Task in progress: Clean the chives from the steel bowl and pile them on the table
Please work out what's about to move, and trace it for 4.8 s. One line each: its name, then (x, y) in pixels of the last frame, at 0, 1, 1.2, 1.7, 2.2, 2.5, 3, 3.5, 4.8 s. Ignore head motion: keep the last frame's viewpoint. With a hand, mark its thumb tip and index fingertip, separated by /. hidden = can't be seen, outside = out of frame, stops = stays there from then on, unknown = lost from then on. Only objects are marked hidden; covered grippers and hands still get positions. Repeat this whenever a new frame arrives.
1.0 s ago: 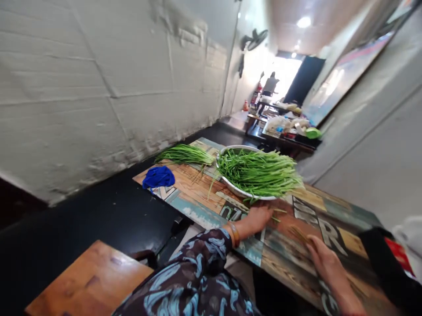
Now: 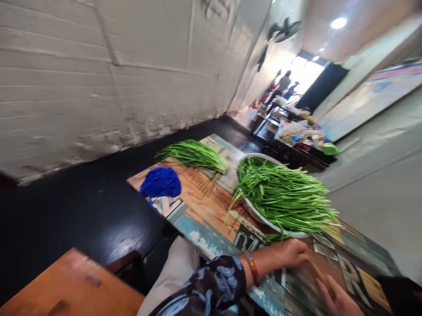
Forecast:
steel bowl of chives: (280, 197) (280, 197) (280, 197) (280, 197) (280, 197) (280, 197) (280, 197) (280, 197) (283, 184)
bundle of bamboo skewers: (322, 279) (373, 315) outside stops
single bamboo skewer: hidden hidden hidden hidden hidden (289, 242) hidden hidden (295, 257)
pale-stemmed chive stalk: (286, 237) (286, 237) (286, 237) (295, 238) (289, 243) (282, 218) (285, 226) (278, 204) hidden
left hand: (307, 263)/(301, 262) (292, 251)/(284, 255) (302, 263)/(293, 267) (295, 248)/(297, 238) (288, 250)/(286, 247) (296, 242)/(285, 239) (284, 243)/(277, 242) (273, 212)/(269, 210) (287, 205)/(293, 191)

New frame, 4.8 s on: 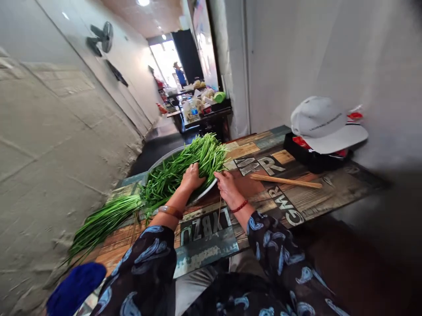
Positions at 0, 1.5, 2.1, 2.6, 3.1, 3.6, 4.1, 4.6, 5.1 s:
steel bowl of chives: (185, 171) (219, 161) (217, 160) (216, 160) (216, 159) (215, 158) (214, 160) (215, 162) (209, 163)
loose handful of chives: (185, 180) (201, 225) (183, 236) (182, 235) (188, 228) (188, 236) (188, 236) (200, 223) (200, 220)
single bamboo skewer: (220, 211) (241, 194) (242, 195) (243, 196) (243, 195) (243, 194) (244, 194) (240, 189) (236, 182)
left hand: (205, 177)/(201, 164) (195, 219)/(198, 215) (194, 229)/(198, 224) (191, 226)/(197, 220) (200, 221)/(206, 212) (199, 199)/(208, 176) (80, 127)/(99, 138) (220, 223)/(222, 206) (205, 227)/(207, 204)
right hand: (214, 171)/(222, 177) (242, 160)/(247, 169) (241, 159)/(247, 168) (240, 159)/(246, 168) (239, 158)/(246, 167) (237, 158)/(246, 167) (238, 159)/(246, 167) (242, 165)/(247, 173) (230, 182)/(229, 184)

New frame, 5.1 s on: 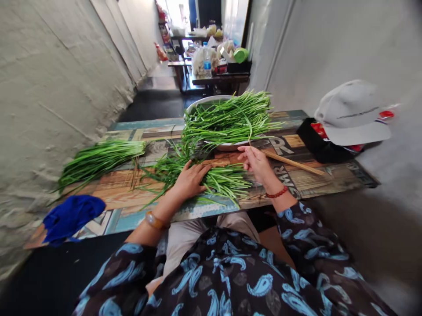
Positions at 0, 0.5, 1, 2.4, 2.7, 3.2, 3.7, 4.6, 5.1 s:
steel bowl of chives: (226, 121) (221, 119) (254, 125) (262, 120) stops
loose handful of chives: (201, 179) (189, 173) (196, 176) (201, 162) stops
single bamboo skewer: (250, 147) (256, 156) (261, 162) (261, 165) (252, 163) (237, 161) (222, 158) (212, 157) (211, 164)
single chive stalk: hidden hidden hidden hidden hidden (214, 162) (200, 159) (205, 155) (204, 157)
left hand: (205, 186)/(210, 166) (206, 178)/(202, 163) (208, 182)/(204, 165) (213, 192)/(215, 191) (220, 173)/(223, 175) (212, 163)/(218, 160) (207, 155)/(210, 157) (207, 152)/(207, 157) (205, 152)/(204, 160)
right hand: (245, 146)/(240, 149) (246, 132)/(251, 139) (278, 140)/(283, 143) (260, 171)/(258, 173) (240, 177)/(238, 177) (233, 160)/(232, 156) (212, 157)/(206, 162) (215, 161)/(207, 161) (210, 165)/(206, 165)

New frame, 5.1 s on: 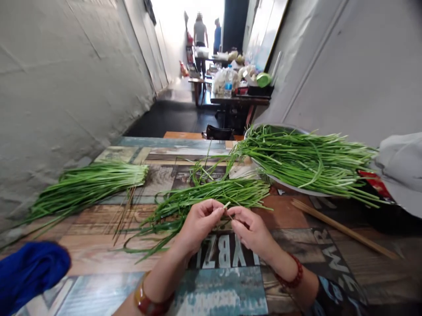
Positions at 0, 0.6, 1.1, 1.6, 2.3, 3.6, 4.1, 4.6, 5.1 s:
single chive stalk: (224, 209) (231, 211) (232, 210) (232, 211) (235, 212) (229, 228) (229, 228) (230, 224) (232, 223)
left hand: (228, 208)/(225, 216) (235, 212)/(232, 217) (235, 212)/(231, 215) (235, 213)/(233, 216) (236, 216)/(235, 220) (234, 198)/(239, 198) (232, 201)/(230, 205) (233, 208)/(230, 210) (236, 209)/(232, 215)
right hand: (231, 223)/(224, 218) (237, 221)/(230, 220) (238, 222)/(229, 216) (238, 222)/(229, 217) (236, 219)/(236, 226) (236, 224)/(236, 233) (239, 223)/(237, 231) (240, 218)/(237, 227) (239, 219)/(236, 228)

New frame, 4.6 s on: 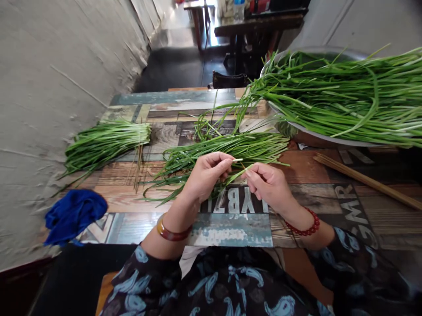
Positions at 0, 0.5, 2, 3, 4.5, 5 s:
loose handful of chives: (221, 150) (221, 150) (221, 150) (221, 150) (223, 151) (194, 148)
single bamboo skewer: (243, 168) (242, 168) (242, 167) (242, 168) (242, 176) (243, 177)
single chive stalk: (234, 176) (237, 176) (241, 171) (241, 172) (232, 184) (230, 187)
single chive stalk: (234, 162) (236, 162) (238, 162) (241, 166) (231, 180) (229, 183)
left hand: (237, 161)/(234, 164) (240, 162)/(236, 168) (240, 164)/(236, 168) (243, 168)/(240, 173) (234, 161)/(239, 133) (204, 157)/(202, 135)
right hand: (245, 171)/(242, 180) (244, 172)/(241, 180) (244, 172)/(238, 180) (243, 170)/(240, 179) (245, 182)/(244, 190) (245, 182)/(245, 189)

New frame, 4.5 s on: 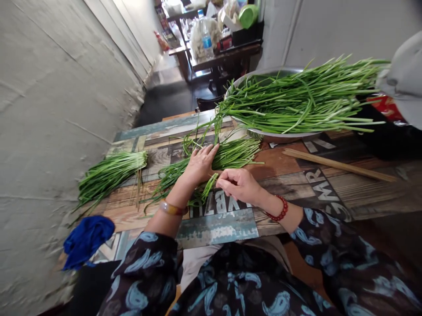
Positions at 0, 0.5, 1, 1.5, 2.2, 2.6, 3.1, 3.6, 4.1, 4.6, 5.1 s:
loose handful of chives: (208, 162) (184, 164) (175, 169) stops
single chive stalk: (210, 185) (208, 188) (212, 186) (212, 183) (215, 178) stops
single chive stalk: (208, 183) (207, 185) (210, 183) (210, 181) (214, 177) stops
single chive stalk: hidden hidden hidden (218, 160) (212, 166) stops
left hand: (219, 169)/(219, 145) (193, 170)/(189, 153) (215, 166)/(219, 164) (215, 161)/(216, 164) (212, 167)/(212, 174) (212, 168)/(215, 172) (211, 168)/(213, 172) (212, 167)/(215, 170) (212, 168)/(214, 172) stops

